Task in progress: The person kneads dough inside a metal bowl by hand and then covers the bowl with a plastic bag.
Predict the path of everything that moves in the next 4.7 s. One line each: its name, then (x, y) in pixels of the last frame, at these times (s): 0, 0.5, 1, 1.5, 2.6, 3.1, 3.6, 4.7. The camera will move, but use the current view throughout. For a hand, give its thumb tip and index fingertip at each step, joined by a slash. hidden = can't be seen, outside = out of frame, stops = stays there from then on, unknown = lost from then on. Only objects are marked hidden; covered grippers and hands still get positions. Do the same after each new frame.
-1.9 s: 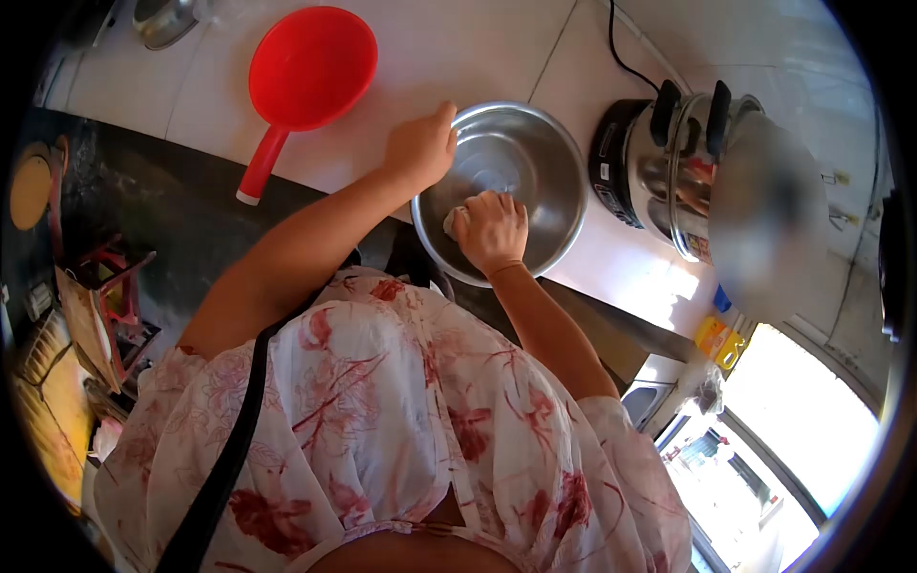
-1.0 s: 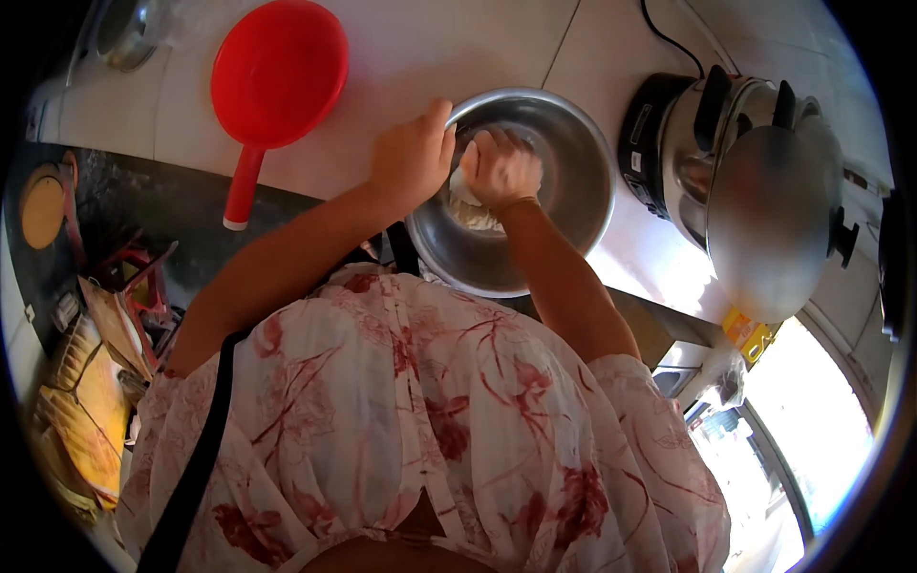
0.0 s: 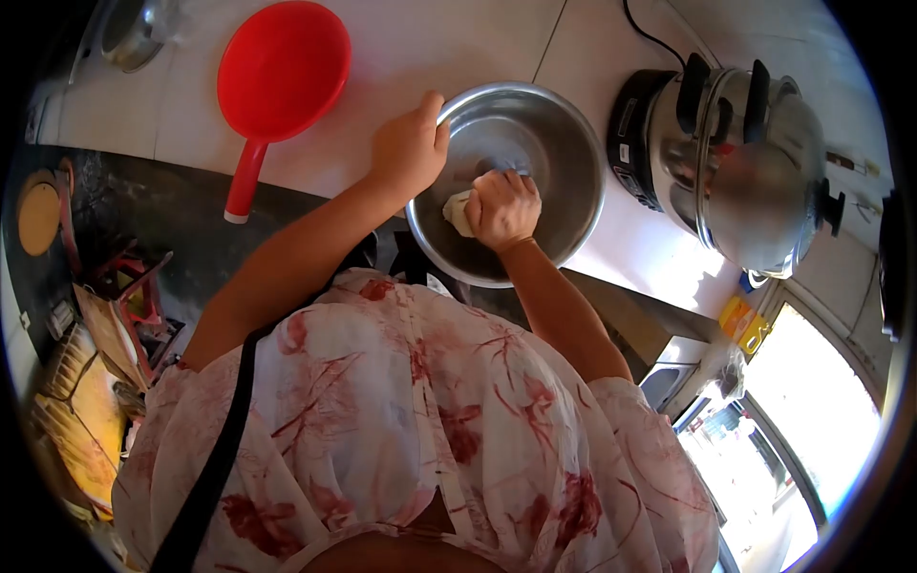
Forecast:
white dough ball: (464, 212) (472, 191) (475, 194) (467, 232) (491, 180) (474, 139) (466, 129) (506, 168)
right hand: (475, 191)/(484, 195) (476, 149)/(482, 155) (479, 130)/(485, 139) (480, 190)/(491, 203) (474, 203)/(498, 151) (453, 154)/(494, 112) (450, 143)/(483, 98) (461, 225)/(461, 184)

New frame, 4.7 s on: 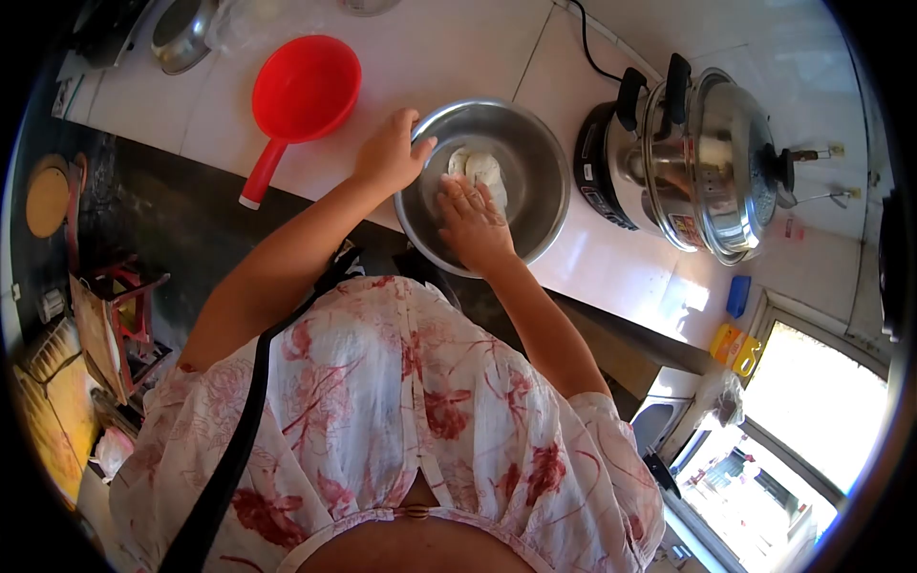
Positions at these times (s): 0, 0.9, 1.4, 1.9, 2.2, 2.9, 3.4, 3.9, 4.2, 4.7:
white dough ball: (480, 178) (474, 183) (456, 202) (456, 202) (456, 202) (464, 186) (468, 186) (472, 182) (453, 184) (461, 155)
left hand: (426, 136)/(417, 117) (449, 147)/(448, 147) (303, 161)/(304, 165) (295, 188)/(296, 192) (300, 183)/(301, 188) (302, 148)/(302, 133) (432, 132)/(426, 113) stops
right hand: (443, 233)/(443, 196) (468, 203)/(464, 195) (361, 116)/(355, 106) (308, 134)/(316, 128) (313, 130)/(319, 119) (479, 181)/(476, 178) (487, 186)/(481, 183) (478, 185)/(503, 161) (457, 193)/(482, 167) (464, 181)/(470, 147)

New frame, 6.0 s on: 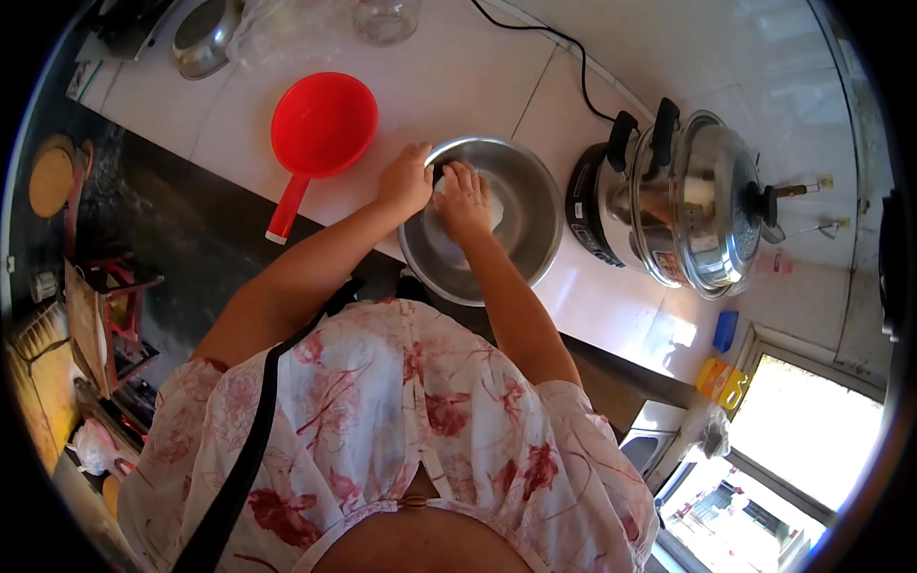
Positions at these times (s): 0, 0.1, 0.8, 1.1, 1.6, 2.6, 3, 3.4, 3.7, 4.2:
white dough ball: (473, 203) (466, 200) (465, 189) (463, 189) (471, 178) (461, 190) (459, 183) (451, 194) (457, 192) (453, 199)
left hand: (429, 165)/(428, 146) (430, 166)/(427, 147) (427, 165)/(423, 144) (427, 166)/(422, 145) (426, 165)/(422, 148) (429, 161)/(420, 156) (430, 161)/(422, 150) (430, 159)/(420, 154) (430, 161)/(421, 152) (453, 186)/(449, 169)
right hand: (440, 195)/(448, 168) (443, 197)/(450, 172) (463, 214)/(453, 222) (467, 205)/(487, 187) (484, 196)/(476, 162) (485, 202)/(483, 166) (446, 195)/(484, 154) (442, 182)/(472, 154) (467, 162)/(480, 147) (509, 149)/(489, 155)

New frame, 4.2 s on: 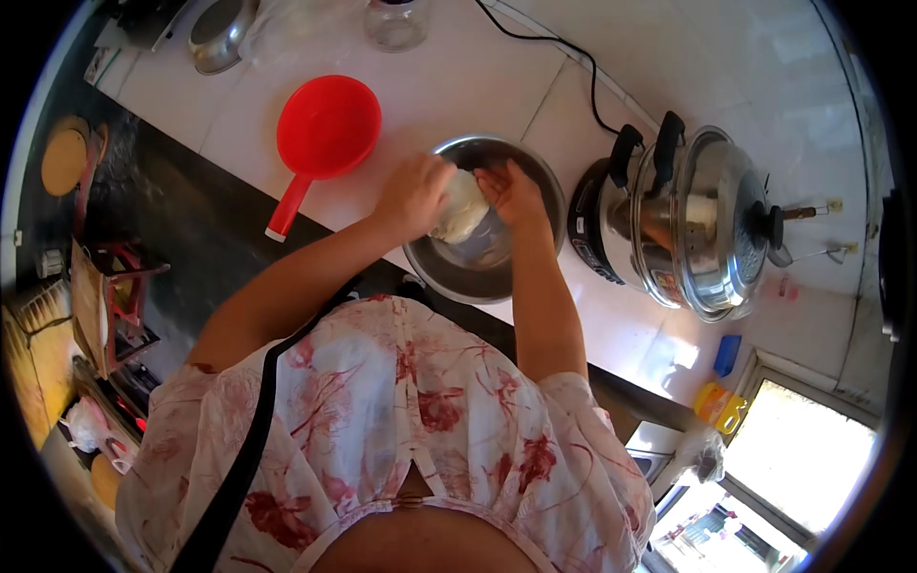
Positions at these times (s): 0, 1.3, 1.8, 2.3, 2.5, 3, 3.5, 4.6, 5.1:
clear plastic bag: (299, 29) (296, 4) outside outside outside (324, 8) outside (499, 132) (494, 170)
left hand: (450, 194)/(447, 177) (306, 49)/(292, 31) outside unknown
right hand: (512, 159)/(492, 165) (500, 213)/(493, 210) (473, 291)/(464, 286) (445, 238)/(445, 230) (402, 211)/(423, 185) (472, 160)/(463, 156) (603, 113)/(600, 83) (563, 222)/(569, 209) (560, 251)/(566, 239)

